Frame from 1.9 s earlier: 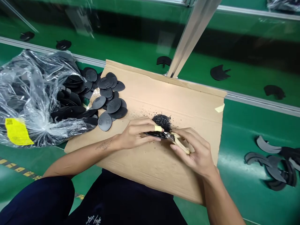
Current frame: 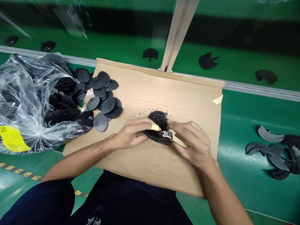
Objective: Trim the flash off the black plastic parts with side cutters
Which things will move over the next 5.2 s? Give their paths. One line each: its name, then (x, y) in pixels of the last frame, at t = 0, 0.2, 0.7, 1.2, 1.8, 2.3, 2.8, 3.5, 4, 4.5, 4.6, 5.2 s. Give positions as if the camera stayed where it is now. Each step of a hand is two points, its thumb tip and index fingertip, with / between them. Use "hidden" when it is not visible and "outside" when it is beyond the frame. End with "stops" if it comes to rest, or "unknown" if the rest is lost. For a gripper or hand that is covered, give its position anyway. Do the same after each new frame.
yellow-handled side cutters: (174, 137) (174, 138) (174, 140) (181, 130) (182, 148) (194, 119) (195, 119) (196, 120) (194, 117) (192, 118) (193, 119) (201, 123)
black oval plastic assembly: (157, 137) (157, 137) (157, 140) (156, 128) (157, 145) (118, 31) (116, 45) (117, 44) (97, 45) stops
black curved plastic part with stem: (150, 54) (150, 54) (150, 54) (150, 54) (150, 54) (150, 54) (150, 54) (150, 54) (150, 54) (143, 45) (141, 44) (156, 113)
left hand: (150, 131)/(160, 130) (151, 132)/(160, 130) (152, 133)/(161, 133) (154, 130)/(159, 122) (159, 136)/(155, 134) (125, 38)/(122, 38) (118, 51)/(112, 50) (118, 52)/(114, 50) unknown
right hand: (170, 135)/(168, 128) (170, 134)/(168, 127) (172, 133)/(168, 130) (173, 128)/(173, 121) (176, 137)/(172, 134) (190, 117)/(189, 111) (190, 117)/(189, 113) (191, 118)/(189, 114) (187, 117)/(188, 111) (187, 118)/(188, 113) (187, 119)/(188, 113) (172, 133)/(185, 109)

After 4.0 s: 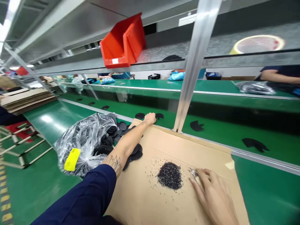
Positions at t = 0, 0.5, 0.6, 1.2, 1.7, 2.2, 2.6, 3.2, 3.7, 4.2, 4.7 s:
black curved plastic part with stem: (159, 116) (157, 117) (156, 116) (163, 160) (179, 181) (183, 180) (179, 181) (172, 184) (171, 184) (168, 186) (167, 186)
black oval plastic disc: hidden hidden hidden hidden (130, 148) (155, 159) (166, 175) (167, 179) (169, 180) (165, 181) (164, 181)
right hand: (191, 174)/(193, 169) (191, 175)/(192, 170) (192, 176)/(192, 170) (176, 183)/(183, 162) (174, 180)/(175, 193) (176, 178)/(174, 168) (173, 182)/(173, 178) (169, 183)/(170, 182) (170, 185)/(170, 188) (171, 189)/(167, 186) (169, 191)/(166, 186)

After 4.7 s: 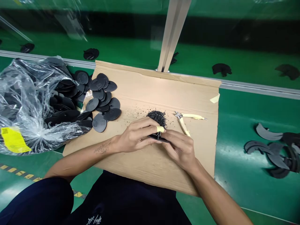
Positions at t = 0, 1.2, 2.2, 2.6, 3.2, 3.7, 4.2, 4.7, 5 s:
yellow-handled side cutters: (184, 119) (184, 119) (184, 118) (173, 131) (171, 134) (169, 131) (174, 136) (174, 140) (173, 143)
black curved plastic part with stem: (158, 139) (158, 139) (152, 128) (151, 128) (154, 132) (153, 132) (155, 134) (154, 139) (153, 150)
black oval plastic disc: (154, 136) (154, 136) (148, 126) (148, 126) (150, 130) (149, 131) (152, 132) (149, 134) (145, 148)
left hand: (161, 140)/(166, 130) (159, 140)/(166, 133) (157, 131)/(159, 123) (157, 132)/(157, 124) (157, 136)/(159, 128) (156, 133)/(158, 128) (159, 139)/(159, 129) (159, 137)/(160, 135) (158, 145)/(156, 144)
right hand: (161, 138)/(156, 135) (161, 139)/(157, 136) (181, 122)/(186, 113) (169, 134)/(167, 120) (167, 135)/(166, 125) (165, 131)/(167, 123) (162, 136)/(164, 130) (163, 138)/(164, 137) (160, 141)/(162, 140)

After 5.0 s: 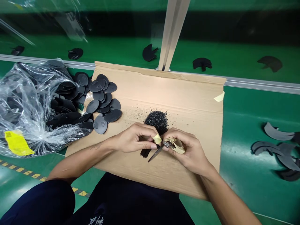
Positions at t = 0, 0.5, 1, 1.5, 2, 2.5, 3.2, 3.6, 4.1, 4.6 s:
yellow-handled side cutters: (174, 145) (172, 150) (171, 150) (178, 132) (175, 134) (175, 136) (174, 136) (174, 136) stops
black curved plastic part with stem: (155, 153) (156, 138) (159, 134) (157, 129) (156, 133) (156, 136) (157, 137) stops
black oval plastic disc: (146, 151) (152, 137) (155, 133) (154, 128) (153, 130) (154, 134) (154, 134) stops
left hand: (160, 147)/(157, 146) (161, 142)/(163, 136) (158, 136)/(162, 133) (155, 131)/(158, 123) (153, 131)/(159, 127) (153, 132)/(160, 130) (155, 134)/(161, 130) (156, 134)/(162, 130) (156, 138)/(161, 133) (157, 139)/(161, 134)
right hand: (161, 143)/(163, 142) (165, 141)/(163, 139) (166, 141)/(164, 138) (172, 130)/(170, 124) (171, 131)/(168, 124) (172, 130)/(169, 125) (172, 129)/(171, 128) (172, 128)/(172, 128) (173, 128)/(171, 129) (174, 129)/(172, 131)

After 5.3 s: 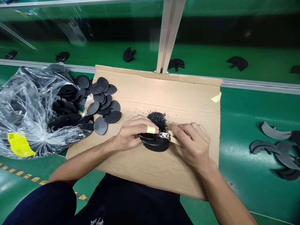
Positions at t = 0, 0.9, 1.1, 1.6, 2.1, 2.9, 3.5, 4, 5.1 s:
yellow-handled side cutters: (172, 137) (184, 120) (185, 120) stops
black curved plastic part with stem: (156, 144) (140, 69) (129, 47) (109, 58) (112, 56) (90, 49) stops
black oval plastic disc: (151, 139) (135, 69) (122, 63) (107, 56) (111, 55) (88, 48) stops
black curved plastic part with stem: (129, 55) (129, 55) (129, 55) (129, 55) (129, 55) (137, 62) (169, 127) (180, 125) (167, 133)
black oval plastic disc: (98, 88) (98, 88) (98, 88) (98, 88) (98, 88) (98, 88) (98, 88) (112, 91) (155, 126)
left hand: (154, 135)/(161, 133) (137, 71)/(141, 75) (133, 54)/(139, 53) (110, 54)/(108, 54) (115, 55)/(112, 54) (137, 40)/(144, 58) (133, 104)/(131, 106) (113, 93)/(108, 93) (153, 123)/(151, 118)
right hand: (170, 130)/(168, 128) (182, 119)/(184, 115) (183, 119)/(185, 116) (185, 119)/(186, 115) (186, 120)/(186, 118) (181, 126)/(182, 111) (180, 127)/(177, 127) (181, 127)/(185, 121) (167, 129)/(168, 129)

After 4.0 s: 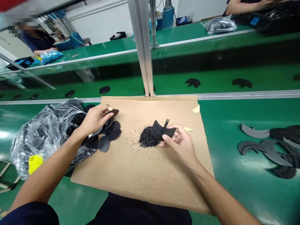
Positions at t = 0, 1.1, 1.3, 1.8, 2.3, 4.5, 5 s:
black curved plastic part with stem: (163, 131) (156, 140) (156, 139) (164, 143) (158, 146) (156, 143) (155, 145)
black oval plastic disc: (112, 113) (144, 135) (145, 135) (144, 131) (146, 141) (145, 138) (147, 141)
left hand: (112, 114)/(109, 114) (144, 133)/(143, 130) (144, 133)/(143, 131) (141, 133)/(142, 133) (143, 141)/(142, 145) (148, 139)/(149, 131) (150, 142)/(149, 138)
right hand: (163, 132)/(168, 129) (154, 137)/(157, 138) (154, 136)/(158, 137) (160, 131)/(161, 135) (155, 136)/(157, 139) (151, 140)/(156, 144) (151, 141)/(156, 144)

